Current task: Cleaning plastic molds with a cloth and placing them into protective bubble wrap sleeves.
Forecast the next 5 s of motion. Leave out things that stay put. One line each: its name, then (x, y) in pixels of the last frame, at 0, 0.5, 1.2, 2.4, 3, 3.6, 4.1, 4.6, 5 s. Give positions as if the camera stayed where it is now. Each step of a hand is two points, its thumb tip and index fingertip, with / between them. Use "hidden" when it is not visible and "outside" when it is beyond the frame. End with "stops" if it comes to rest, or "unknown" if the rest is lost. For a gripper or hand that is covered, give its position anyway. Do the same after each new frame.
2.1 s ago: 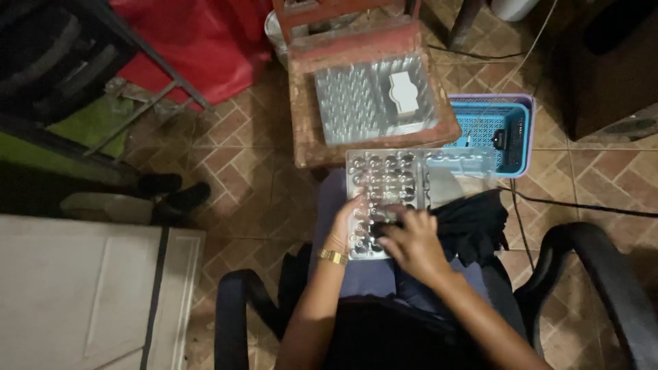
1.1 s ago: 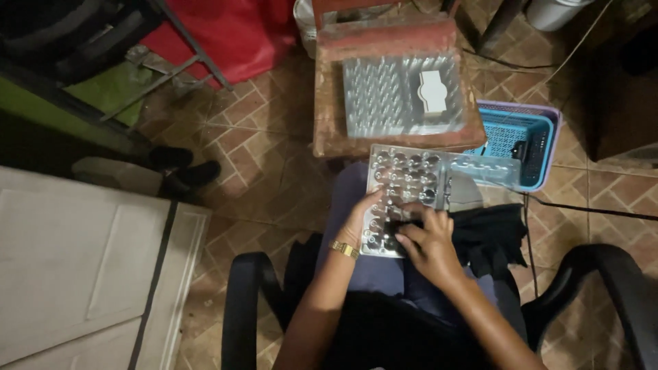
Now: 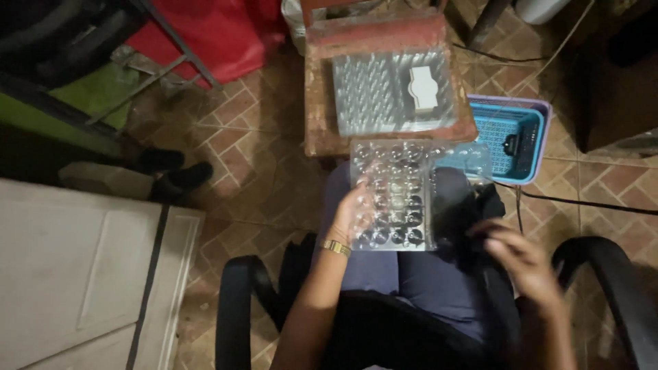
clear plastic hinged mold tray: (427, 196) (448, 193) (445, 191) (454, 192) (456, 196) (454, 197) (445, 192) (449, 195) (453, 192)
black cloth: (479, 234) (531, 286) (503, 264) (489, 261) (487, 264) (481, 269) (480, 266) stops
left hand: (365, 187)/(371, 174) (389, 183)/(390, 184) (385, 182)/(395, 176) (395, 169)/(398, 175) (402, 172)/(400, 185) (398, 181)/(403, 186) (384, 181)/(385, 193) (393, 178)/(401, 177) (395, 176)/(402, 183)
right hand: (489, 244)/(477, 244) (604, 309)/(579, 284) (543, 245)/(536, 246) (456, 252)/(442, 242) (439, 244)/(431, 245) (409, 254)/(415, 239) (420, 249)/(416, 247) (409, 248)/(405, 243) (414, 245)/(406, 242)

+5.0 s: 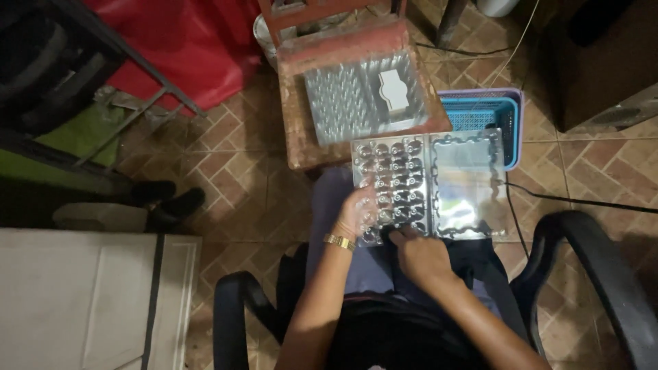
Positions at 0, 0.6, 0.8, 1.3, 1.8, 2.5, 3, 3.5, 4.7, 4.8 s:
clear plastic hinged mold tray: (430, 188) (431, 188) (428, 190) (427, 187) (428, 187) (418, 183) (389, 219) (403, 234) stops
black cloth: (463, 256) (461, 256) (461, 255) (461, 252) (456, 255) (469, 251) (487, 258) (482, 257) (484, 250) (482, 247)
left hand: (373, 180)/(381, 186) (378, 183)/(382, 187) (371, 188)/(379, 189) (370, 185)/(372, 193) (380, 172)/(381, 185) (363, 187)/(371, 174) (330, 202)/(345, 186) (352, 204)/(341, 174) (345, 208)/(340, 182) (343, 208)/(338, 183)
right hand: (401, 245)/(394, 242) (391, 241)/(388, 239) (399, 247)/(394, 242) (396, 246)/(394, 239) (373, 247)/(374, 248) (392, 248)/(382, 241) (520, 286)/(513, 268) (422, 274)/(422, 239) (424, 239)/(420, 214) (420, 235)/(417, 208)

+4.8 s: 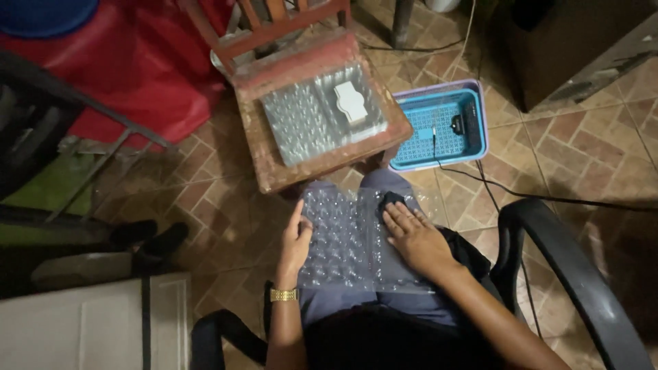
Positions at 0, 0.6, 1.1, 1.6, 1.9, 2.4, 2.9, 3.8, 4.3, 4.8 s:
black cloth: (448, 243) (453, 244) (438, 256) (419, 259) (412, 230) (426, 262) (414, 237) (425, 259) (412, 229) (408, 208)
right hand: (389, 241)/(382, 214) (392, 230)/(391, 210) (416, 288)/(423, 276) (422, 279)/(408, 269) (414, 239)/(399, 233) (423, 280)/(411, 277) (414, 237)/(398, 237) (422, 283)/(414, 274) (422, 240)/(407, 234) (412, 218)/(397, 211)

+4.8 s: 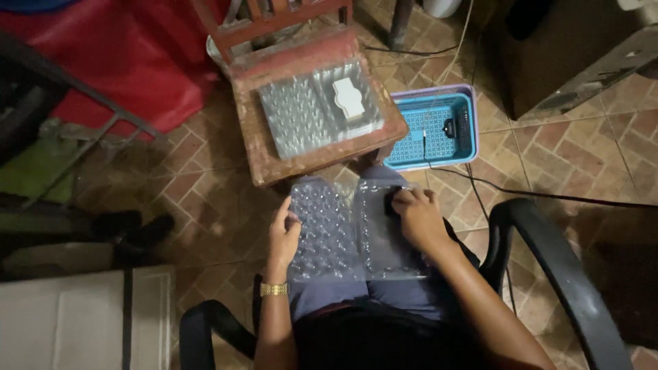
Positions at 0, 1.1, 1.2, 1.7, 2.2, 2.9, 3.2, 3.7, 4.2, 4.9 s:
clear plastic hinged mold tray: (359, 232) (357, 244) (356, 243) (352, 251) (344, 254) (349, 258) (361, 264) (362, 261) (362, 263) (357, 264)
black cloth: (403, 206) (428, 245) (423, 241) (442, 259) (428, 253) (458, 259) (426, 248) (416, 247) stops
left hand: (295, 223)/(289, 197) (388, 197)/(383, 183) (386, 199)/(380, 185) (378, 200)/(375, 196) (366, 202)/(365, 197) (373, 205)/(363, 207) (386, 212)/(383, 213) (385, 212)/(381, 212) (385, 213)/(382, 213) (395, 211)/(400, 195)
right hand: (406, 215)/(392, 207) (409, 267)/(404, 248) (404, 267)/(406, 245) (457, 251)/(445, 247) (432, 252)/(430, 242) (482, 259)/(472, 254) (428, 267)/(408, 255) (417, 260)/(405, 249) (416, 263)/(414, 255) (409, 256)/(414, 249)

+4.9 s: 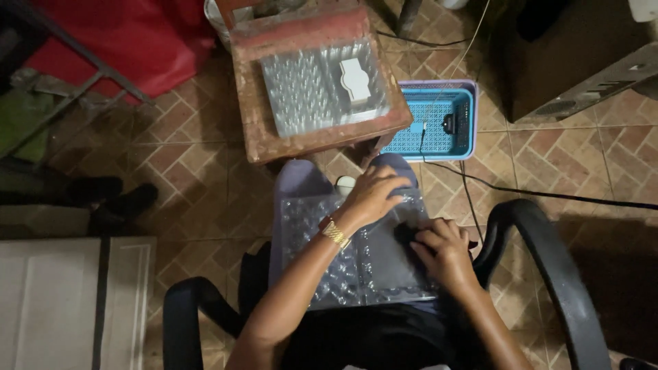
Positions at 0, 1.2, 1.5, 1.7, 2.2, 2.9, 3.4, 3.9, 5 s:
clear plastic hinged mold tray: (357, 250) (359, 247) (355, 241) (355, 243) (356, 245) (354, 247) (353, 245) (353, 245) (349, 232)
black cloth: (413, 236) (456, 253) (419, 245) (411, 240) (412, 238) (411, 247) stops
left hand: (401, 200)/(408, 184) (421, 230)/(415, 232) (383, 188)/(373, 195) (387, 192)/(377, 198) (386, 192)/(380, 199) (383, 195)/(378, 199) (381, 193)/(376, 198) (379, 193)/(373, 197) (368, 182)/(356, 179)
right hand: (410, 246)/(416, 240) (475, 242)/(460, 240) (426, 251)/(412, 249) (419, 251)/(405, 245) (417, 244)/(407, 239) (410, 252)/(404, 249) (415, 260)/(404, 255) (410, 264)/(403, 260) (419, 263)/(407, 257)

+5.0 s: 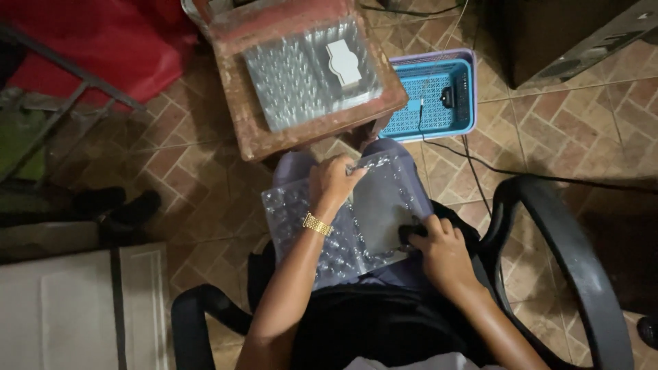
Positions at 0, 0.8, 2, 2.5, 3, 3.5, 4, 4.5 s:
right hand: (423, 247)/(412, 241) (422, 261)/(415, 255) (420, 254)/(415, 249) (412, 251)/(404, 235) (408, 241)/(404, 237) (416, 257)/(411, 256) (420, 262)/(411, 257) (419, 252)/(412, 251)

